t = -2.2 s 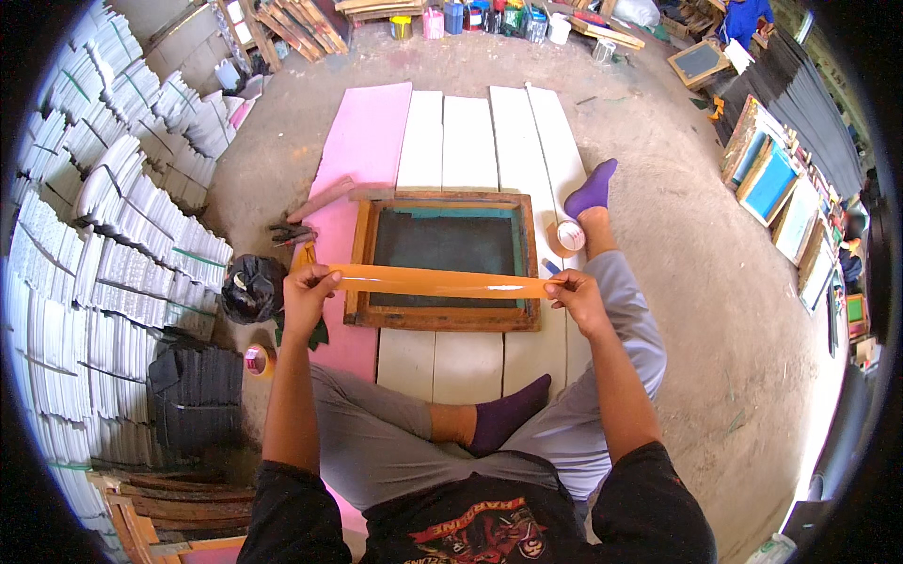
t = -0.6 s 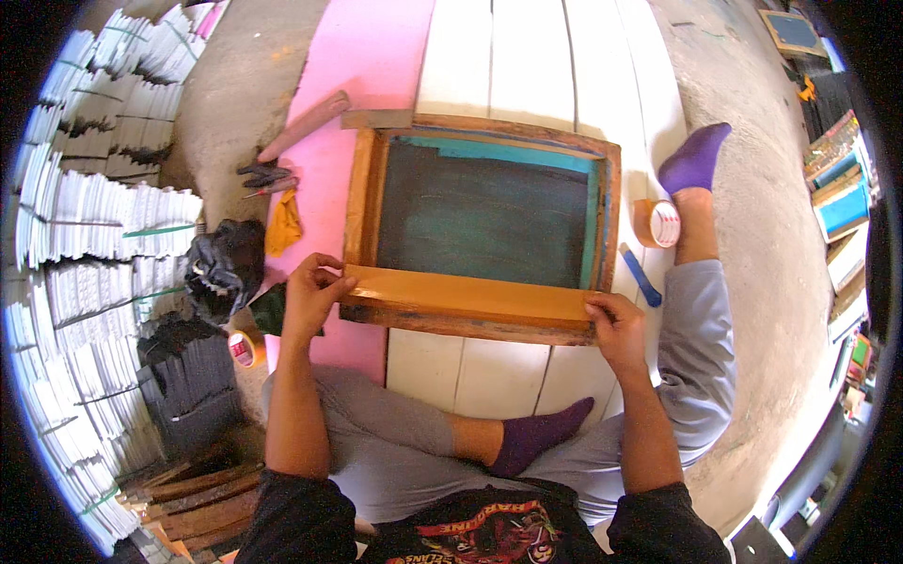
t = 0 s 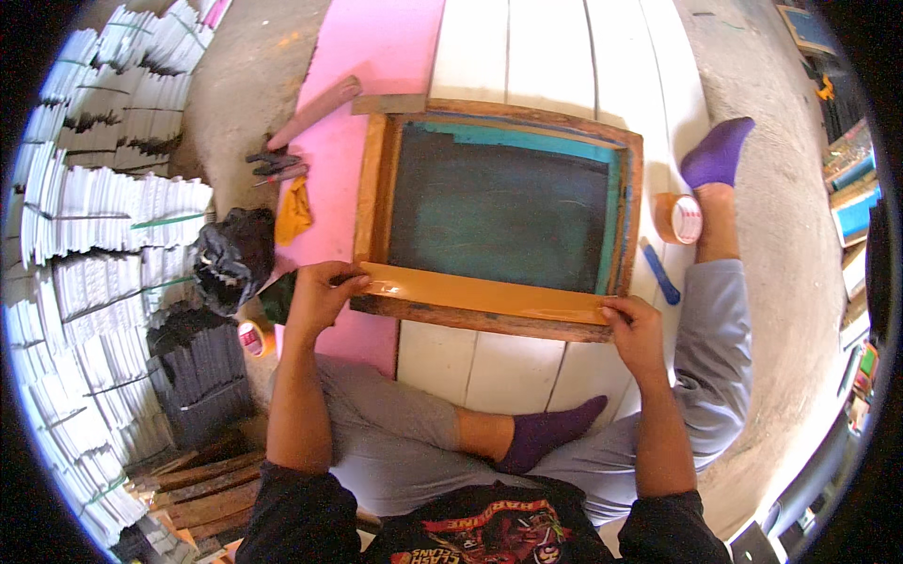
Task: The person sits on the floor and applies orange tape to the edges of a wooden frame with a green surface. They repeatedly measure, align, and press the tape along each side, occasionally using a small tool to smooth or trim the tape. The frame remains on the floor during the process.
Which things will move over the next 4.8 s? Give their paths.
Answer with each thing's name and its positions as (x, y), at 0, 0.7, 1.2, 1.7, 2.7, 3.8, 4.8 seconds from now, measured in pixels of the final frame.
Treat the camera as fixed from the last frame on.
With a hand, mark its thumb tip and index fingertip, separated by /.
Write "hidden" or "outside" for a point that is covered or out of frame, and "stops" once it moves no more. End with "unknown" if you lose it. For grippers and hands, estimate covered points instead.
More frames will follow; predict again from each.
left hand: (362, 279)/(358, 274) (369, 284)/(368, 278) (370, 292)/(370, 284) (371, 297)/(371, 288) (369, 296)/(366, 287) (368, 297)/(365, 289) (387, 313)/(394, 267)
right hand: (608, 311)/(607, 302) (609, 320)/(606, 310) (607, 330)/(603, 323) (607, 334)/(602, 325) (605, 332)/(601, 323) (603, 332)/(600, 326) (583, 341)/(593, 298)

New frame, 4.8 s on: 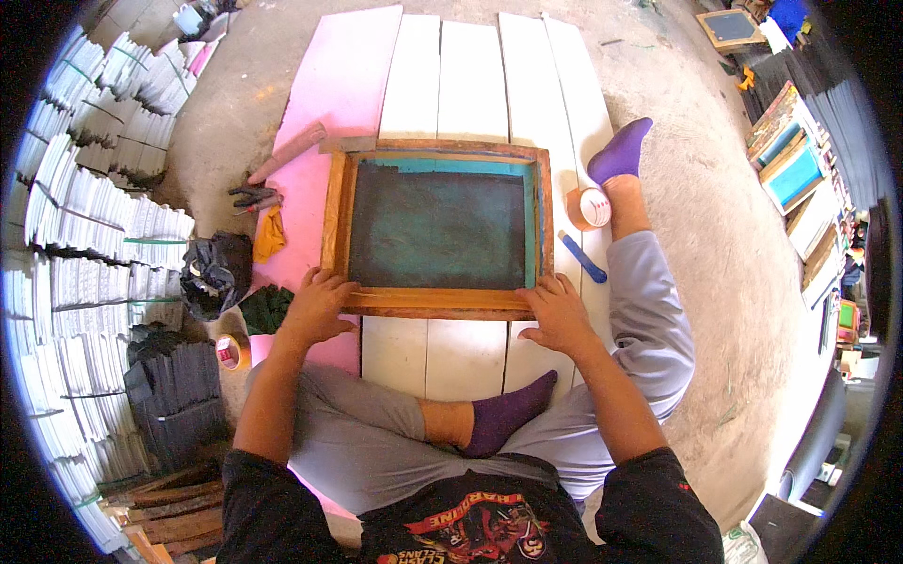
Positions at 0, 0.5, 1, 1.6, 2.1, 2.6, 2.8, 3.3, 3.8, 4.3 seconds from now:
strip of orange tape: (437, 300) (442, 287) (447, 278) (446, 281) (447, 278) stops
left hand: (350, 324)/(353, 282) (354, 301)/(353, 287) (360, 301)/(357, 283) (419, 303)/(416, 287) (356, 294)/(355, 278) (341, 289)/(345, 280) (342, 288)/(345, 280) (341, 294)/(342, 286) (346, 299)/(344, 289) (347, 304)/(341, 295)
right hand: (525, 329)/(525, 289) (527, 311)/(528, 287) (534, 300)/(532, 277) (474, 307)/(473, 285) (538, 298)/(539, 274) (541, 288)/(539, 280) (546, 289)/(543, 283) (546, 294)/(540, 283) (545, 305)/(536, 284) (551, 318)/(541, 288)

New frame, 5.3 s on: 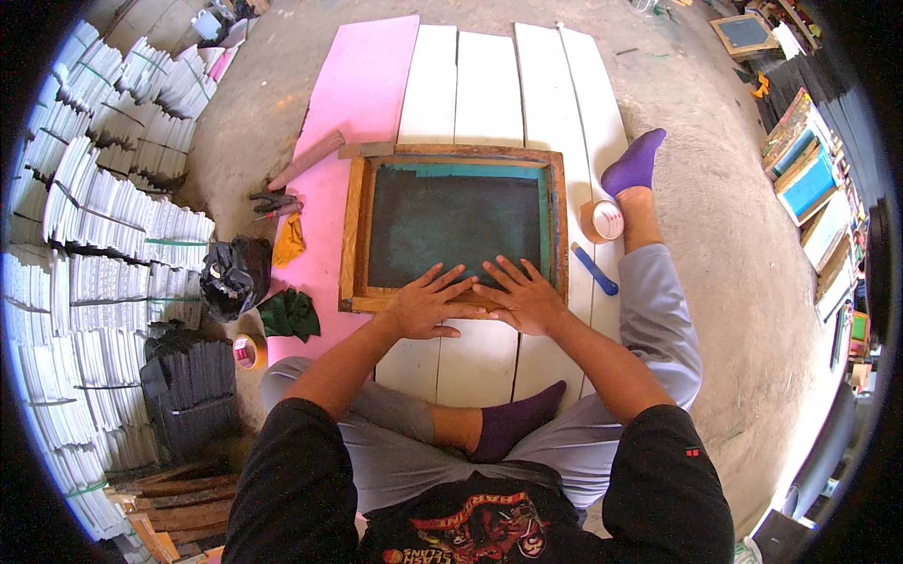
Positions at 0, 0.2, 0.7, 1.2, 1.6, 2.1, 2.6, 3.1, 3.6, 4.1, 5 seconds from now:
hammer with wooden handle: (306, 159) (306, 159) (306, 159) (306, 159) (306, 159) (306, 159) (306, 159) (306, 159) (306, 168) (308, 169) (439, 216)
left hand: (458, 336)/(484, 309) (450, 340)/(478, 311) (386, 328)/(396, 289) (419, 348)/(418, 298) (416, 349)/(408, 297) (438, 347)/(445, 303) (448, 348)/(451, 304) (464, 366)/(467, 320) (469, 371)/(469, 321) (471, 371)/(472, 323) (457, 353)/(457, 306)
right hand: (492, 317)/(476, 285) (499, 328)/(477, 303) (478, 350)/(466, 309) (442, 345)/(442, 299) (458, 351)/(462, 305) (464, 338)/(465, 302) (434, 286)/(435, 263) (331, 197)/(319, 172) (325, 167)/(315, 146) (328, 175)/(321, 154) (442, 235)/(450, 203)

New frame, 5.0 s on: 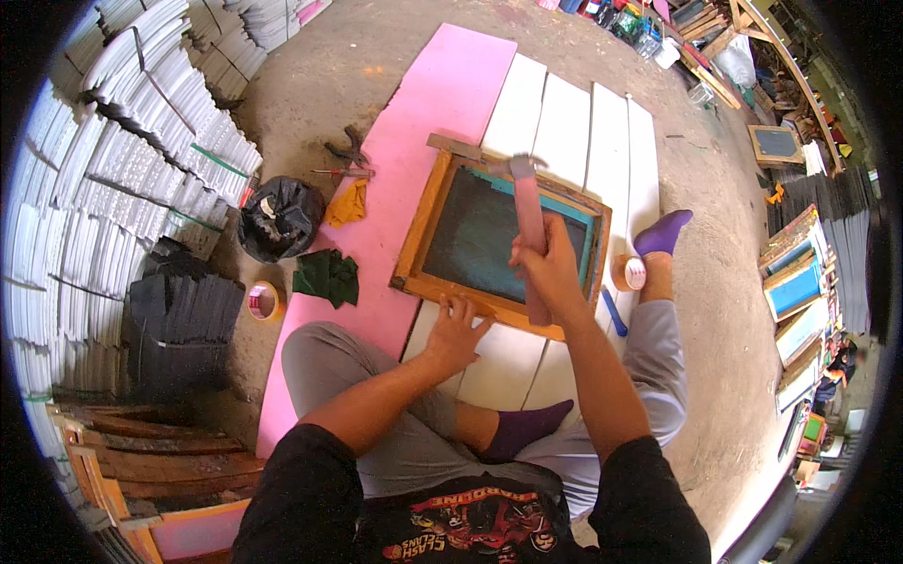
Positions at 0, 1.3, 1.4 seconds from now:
hammer with wooden handle: (531, 228) (517, 329) (517, 328)
right hand: (519, 246)/(531, 221) (513, 338)/(523, 303) (513, 338)/(523, 302)

